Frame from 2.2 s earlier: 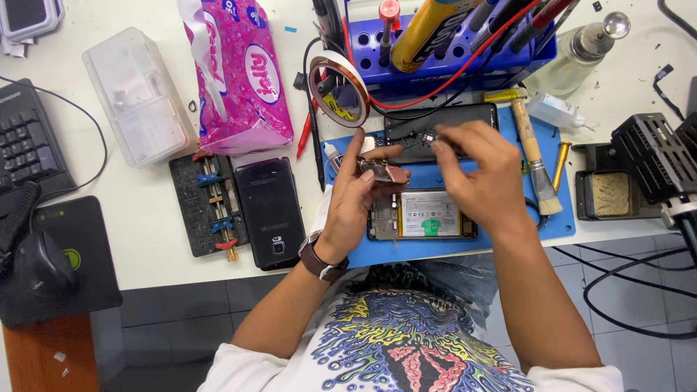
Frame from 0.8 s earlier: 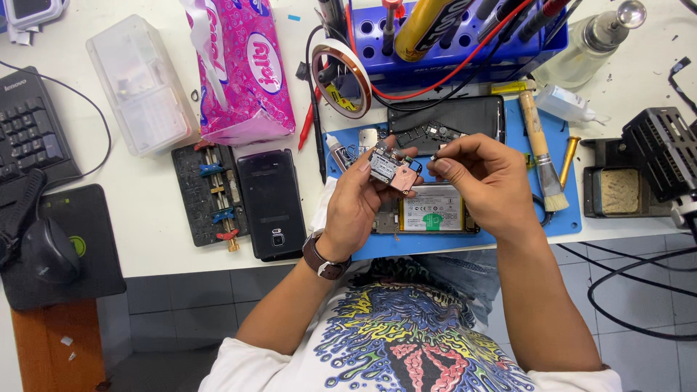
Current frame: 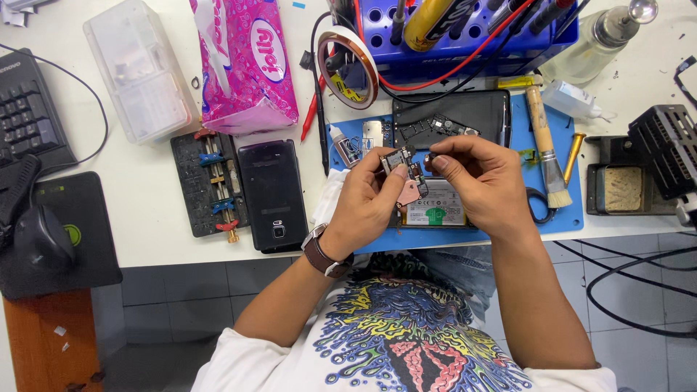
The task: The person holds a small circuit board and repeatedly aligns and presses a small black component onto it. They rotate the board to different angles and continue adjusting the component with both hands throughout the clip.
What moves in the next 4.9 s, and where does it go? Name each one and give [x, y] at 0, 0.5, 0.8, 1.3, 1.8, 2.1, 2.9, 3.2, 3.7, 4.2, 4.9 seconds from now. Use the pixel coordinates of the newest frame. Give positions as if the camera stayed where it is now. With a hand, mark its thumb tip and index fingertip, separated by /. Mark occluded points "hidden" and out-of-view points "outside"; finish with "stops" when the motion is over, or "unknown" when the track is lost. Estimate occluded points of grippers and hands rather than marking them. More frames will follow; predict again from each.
small black component: [430, 161] [424, 163] [422, 163] [421, 163] [445, 159] [440, 168] [442, 171] [438, 172] [429, 171] [426, 170] [423, 173]
left hand: [399, 166]/[407, 156] [406, 170]/[416, 163] [403, 171]/[413, 163] [401, 174]/[413, 162] [398, 173]/[408, 174] [402, 181]/[405, 186] [404, 176]/[405, 164] [418, 185]/[420, 163] [411, 180]/[417, 171] [411, 176]/[419, 171] [415, 173]/[417, 180]
right hand: [434, 157]/[434, 150] [429, 157]/[426, 155] [427, 160]/[424, 157] [425, 161]/[423, 157] [451, 156]/[453, 151] [446, 165]/[448, 160] [445, 168]/[450, 162] [443, 170]/[447, 164] [434, 166]/[437, 161] [428, 168]/[433, 166] [423, 175]/[426, 173]

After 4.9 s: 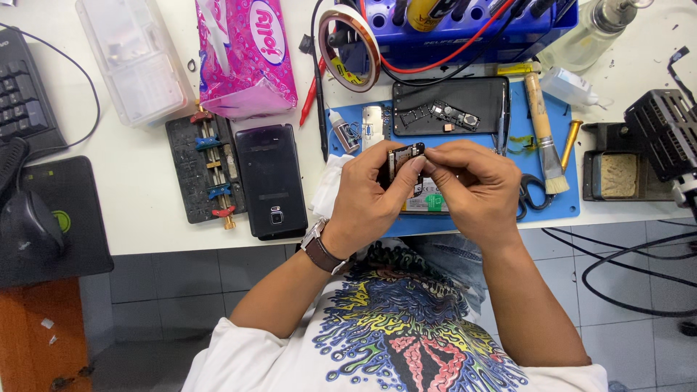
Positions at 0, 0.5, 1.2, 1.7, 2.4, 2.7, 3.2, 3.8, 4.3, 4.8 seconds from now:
left hand: [417, 156]/[418, 164] [409, 154]/[408, 171] [421, 156]/[422, 172] [398, 150]/[416, 167] [418, 161]/[423, 173] [417, 158]/[419, 171] [415, 158]/[417, 171] [405, 152]/[425, 151] [405, 155]/[419, 151] [413, 160]/[422, 158]

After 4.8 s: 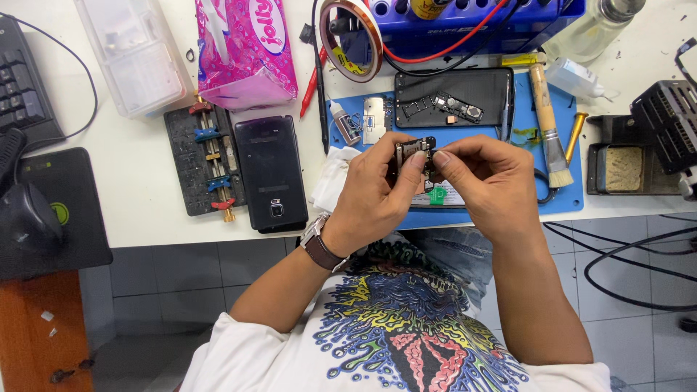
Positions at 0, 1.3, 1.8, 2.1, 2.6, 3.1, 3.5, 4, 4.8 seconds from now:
small circuit board with pink pad: [415, 166] [411, 168] [413, 171] [413, 182] [409, 187] [412, 183] [417, 181] stops
left hand: [416, 152]/[425, 151] [419, 154]/[421, 159] [421, 154]/[425, 157] [422, 168]/[432, 173] [413, 155]/[436, 159] [414, 153]/[439, 147] [416, 152]/[440, 145] [421, 142]/[442, 140] [419, 143]/[443, 141]
right hand: [435, 153]/[436, 155] [429, 161]/[429, 154] [444, 165]/[451, 141] [437, 170]/[431, 170] [430, 170]/[427, 178] [426, 166]/[426, 173] [428, 165]/[428, 170] stops

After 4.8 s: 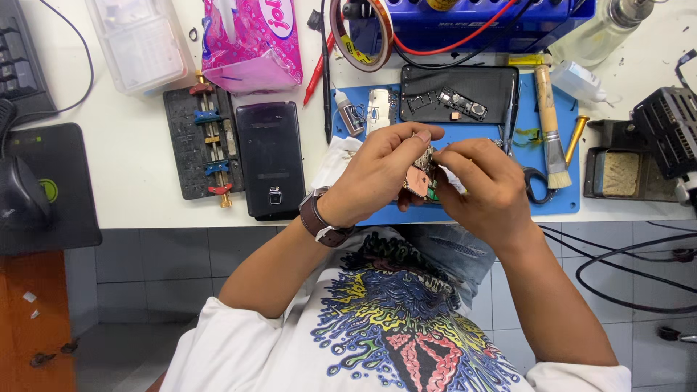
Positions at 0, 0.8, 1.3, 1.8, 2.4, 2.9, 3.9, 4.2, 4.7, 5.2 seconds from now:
small circuit board with pink pad: [420, 170] [422, 169] [424, 168] [442, 171] [441, 169] [437, 166] [430, 160] [426, 156] [426, 157] [430, 162]
small black component: [433, 156] [435, 155] [436, 153] [455, 150] [456, 150] [452, 150] [448, 152] [446, 152] [445, 154] [450, 161]
left hand: [425, 135]/[448, 135] [423, 133]/[446, 134] [423, 134]/[450, 134] [443, 129]/[471, 128] [444, 127]/[469, 128] [441, 124]/[467, 125] [438, 119]/[464, 123] [435, 118]/[463, 123] [431, 126]/[462, 128] [443, 132]/[472, 132]
right hand: [433, 157]/[435, 160] [437, 153]/[436, 164] [443, 150]/[440, 158] [446, 156]/[452, 153] [454, 148]/[457, 150] [451, 147]/[450, 150] [451, 152]/[453, 147] [446, 156]/[452, 146] [449, 148]/[449, 148] [464, 151]/[454, 154]

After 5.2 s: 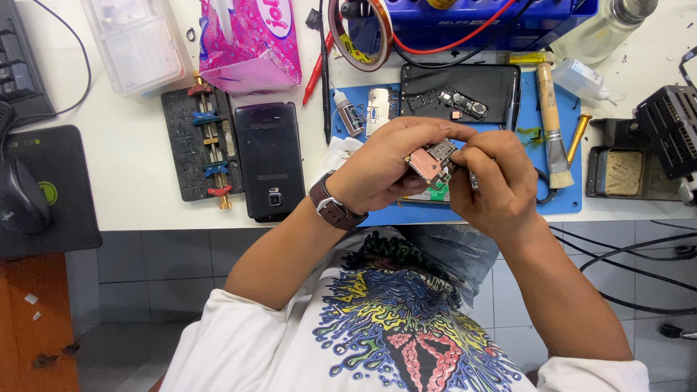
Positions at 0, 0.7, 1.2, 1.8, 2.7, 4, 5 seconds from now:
small circuit board with pink pad: [431, 161] [448, 148] [450, 147] [445, 145] [439, 141] [433, 134] [433, 130]
small black component: [451, 160] [461, 152] [460, 155] [458, 156] [461, 155] [459, 163] [466, 155]
left hand: [444, 131]/[474, 131] [451, 170]/[449, 108] [448, 170]/[449, 112] [442, 160]/[447, 113] [458, 163]/[462, 153] [396, 104]/[448, 99] [397, 107]/[446, 99]
right hand: [465, 150]/[455, 153] [462, 151]/[465, 149] [462, 157]/[466, 150] [462, 158]/[464, 151] [459, 161]/[467, 150] [458, 168]/[464, 160] [472, 161]/[468, 150]

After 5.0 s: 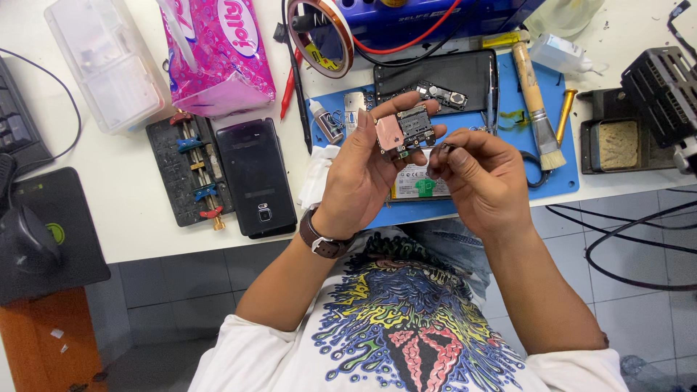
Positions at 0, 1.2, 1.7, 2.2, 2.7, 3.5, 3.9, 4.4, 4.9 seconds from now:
small circuit board with pink pad: [405, 131] [427, 81] [434, 81] [436, 89] [436, 94] [441, 94] [440, 94] [434, 91] [427, 89]
small black component: [446, 150] [458, 99] [457, 109] [455, 111] [450, 112] [447, 111] [444, 111] [439, 107] [433, 103]
left hand: [365, 113]/[416, 97] [390, 59]/[441, 39] [389, 59]/[447, 37] [391, 69]/[451, 44] [394, 77]/[452, 51] [405, 80]/[455, 49] [405, 81]/[455, 51] [402, 80]/[449, 51] [393, 83]/[440, 59]
right hand: [453, 155]/[449, 145] [459, 109]/[457, 95] [459, 115]/[462, 106] [457, 114]/[464, 107] [453, 117]/[459, 109] [451, 115]/[455, 109] [448, 113]/[454, 106] [443, 113]/[443, 104] [447, 116]/[437, 101]

